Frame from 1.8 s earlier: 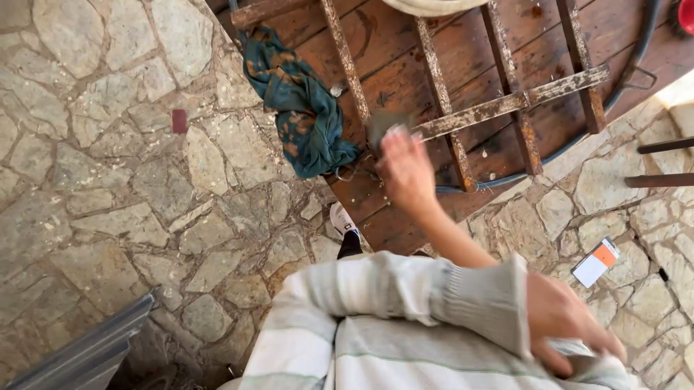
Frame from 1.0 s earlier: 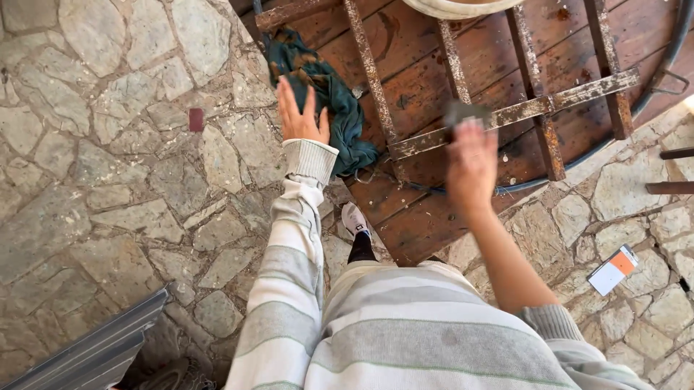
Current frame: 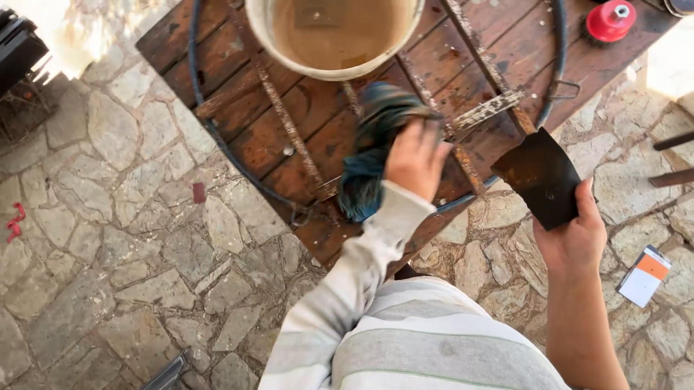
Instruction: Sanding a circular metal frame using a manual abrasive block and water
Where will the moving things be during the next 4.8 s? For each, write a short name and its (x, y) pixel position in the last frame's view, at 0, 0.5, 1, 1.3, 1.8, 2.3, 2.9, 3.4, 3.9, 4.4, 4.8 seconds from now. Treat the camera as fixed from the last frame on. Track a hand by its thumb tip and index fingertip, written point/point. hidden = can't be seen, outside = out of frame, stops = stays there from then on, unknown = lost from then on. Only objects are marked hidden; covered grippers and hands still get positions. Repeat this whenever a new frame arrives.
teal stained rag: (382, 141) (404, 144) (341, 179) (372, 161) (371, 166) (357, 172) (270, 232) (173, 387) (350, 288) (476, 147) (469, 139)
black sandpaper sheet: (540, 179) (575, 164) (577, 135) (594, 142) (643, 172) (628, 154) (588, 155) (558, 184) (635, 189) outside outside
left hand: (440, 148)/(427, 123) (439, 163)/(422, 127) (378, 191)/(359, 157) (435, 163)/(435, 125) (423, 172)/(419, 126) (346, 199)/(344, 170) (261, 268)/(258, 263) (212, 356)/(214, 340) (350, 265)/(359, 241) (506, 128)/(511, 90) (534, 111)/(540, 78)
right hand: (586, 179)/(561, 168) (622, 161)/(601, 165) (618, 134)/(603, 143) (643, 140)/(627, 153) outside/(678, 185) (685, 160)/(667, 165) (642, 156)/(623, 148) (611, 188)/(592, 178) outside/(675, 196) outside outside

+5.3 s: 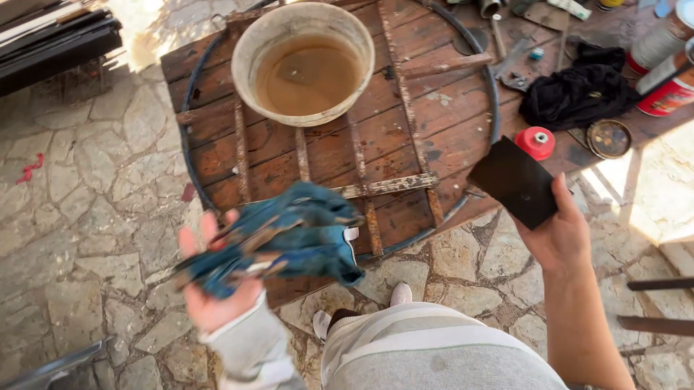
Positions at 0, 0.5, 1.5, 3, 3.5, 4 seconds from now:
teal stained rag: (276, 241) (86, 387) (119, 356) (137, 337) (10, 330) (48, 177)
black sandpaper sheet: (515, 182) (357, 91) hidden hidden hidden hidden
left hand: (190, 261)/(188, 233) outside (83, 386)/(97, 360) (78, 367)/(103, 341) outside/(2, 321) outside/(24, 176)
right hand: (557, 177)/(532, 169) (360, 80)/(360, 84) (379, 42)/(380, 42) (341, 87)/(347, 98) unknown

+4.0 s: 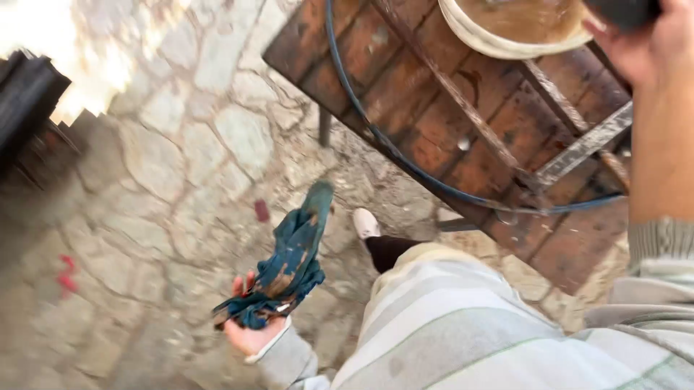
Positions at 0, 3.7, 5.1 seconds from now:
teal stained rag: (282, 265) outside outside
left hand: (222, 310)/(236, 279) (319, 218)/(402, 256) (342, 13)/(329, 23)

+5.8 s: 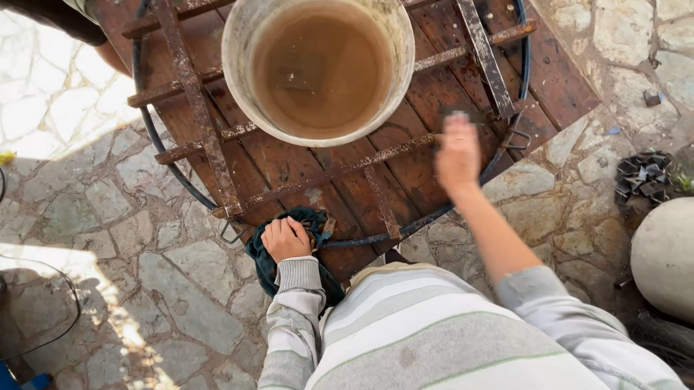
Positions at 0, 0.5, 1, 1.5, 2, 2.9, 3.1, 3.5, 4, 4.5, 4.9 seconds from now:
black sandpaper sheet: (460, 119) (419, 139) (474, 120) (420, 142) (470, 115) (465, 129) (440, 122) (431, 135) (478, 121) (434, 134) (451, 133)
right hand: (434, 140)/(440, 122) (410, 160)/(416, 138) (443, 139)/(455, 117) (406, 163)/(416, 138) (435, 140)/(451, 117) (446, 153)/(456, 130) (424, 148)/(435, 124) (424, 155)/(430, 134) (448, 137)/(454, 118) (423, 155)/(428, 133) (435, 154)/(440, 131)

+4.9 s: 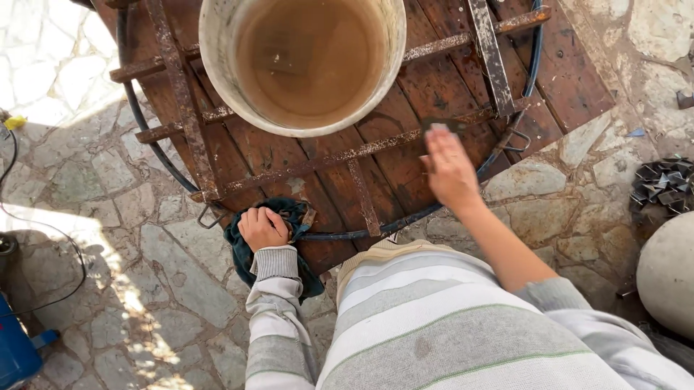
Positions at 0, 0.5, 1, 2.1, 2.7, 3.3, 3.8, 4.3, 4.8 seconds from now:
black sandpaper sheet: (441, 131) (465, 106) (423, 119) (458, 120) (427, 129) (417, 133) (464, 118) (385, 142) (449, 122)
right hand: (423, 152)/(430, 128) (445, 136)/(453, 111) (405, 154)/(419, 124) (435, 151)/(447, 123) (419, 158)/(426, 131) (406, 159)/(415, 132) (426, 141)/(438, 117) (384, 166)/(389, 141) (415, 151)/(428, 125)

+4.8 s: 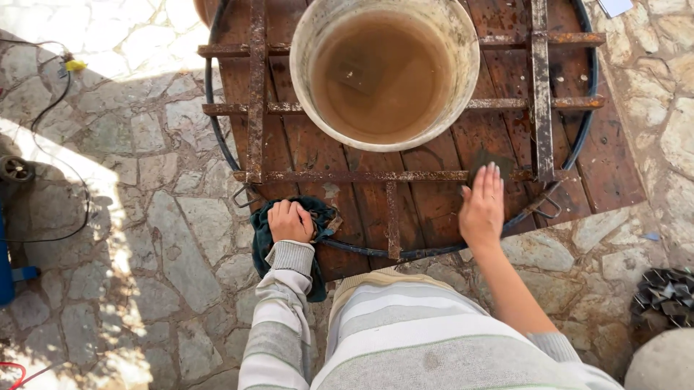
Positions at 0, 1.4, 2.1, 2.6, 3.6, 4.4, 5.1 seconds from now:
black sandpaper sheet: (491, 169) (473, 160) (452, 168) (510, 167) (503, 166) (444, 163) (433, 172)
right hand: (452, 187)/(471, 166) (446, 188)/(458, 167) (441, 195)/(451, 172) (476, 187)/(492, 167) (468, 183)/(482, 163) (432, 186)/(443, 164) (426, 192)/(435, 172)

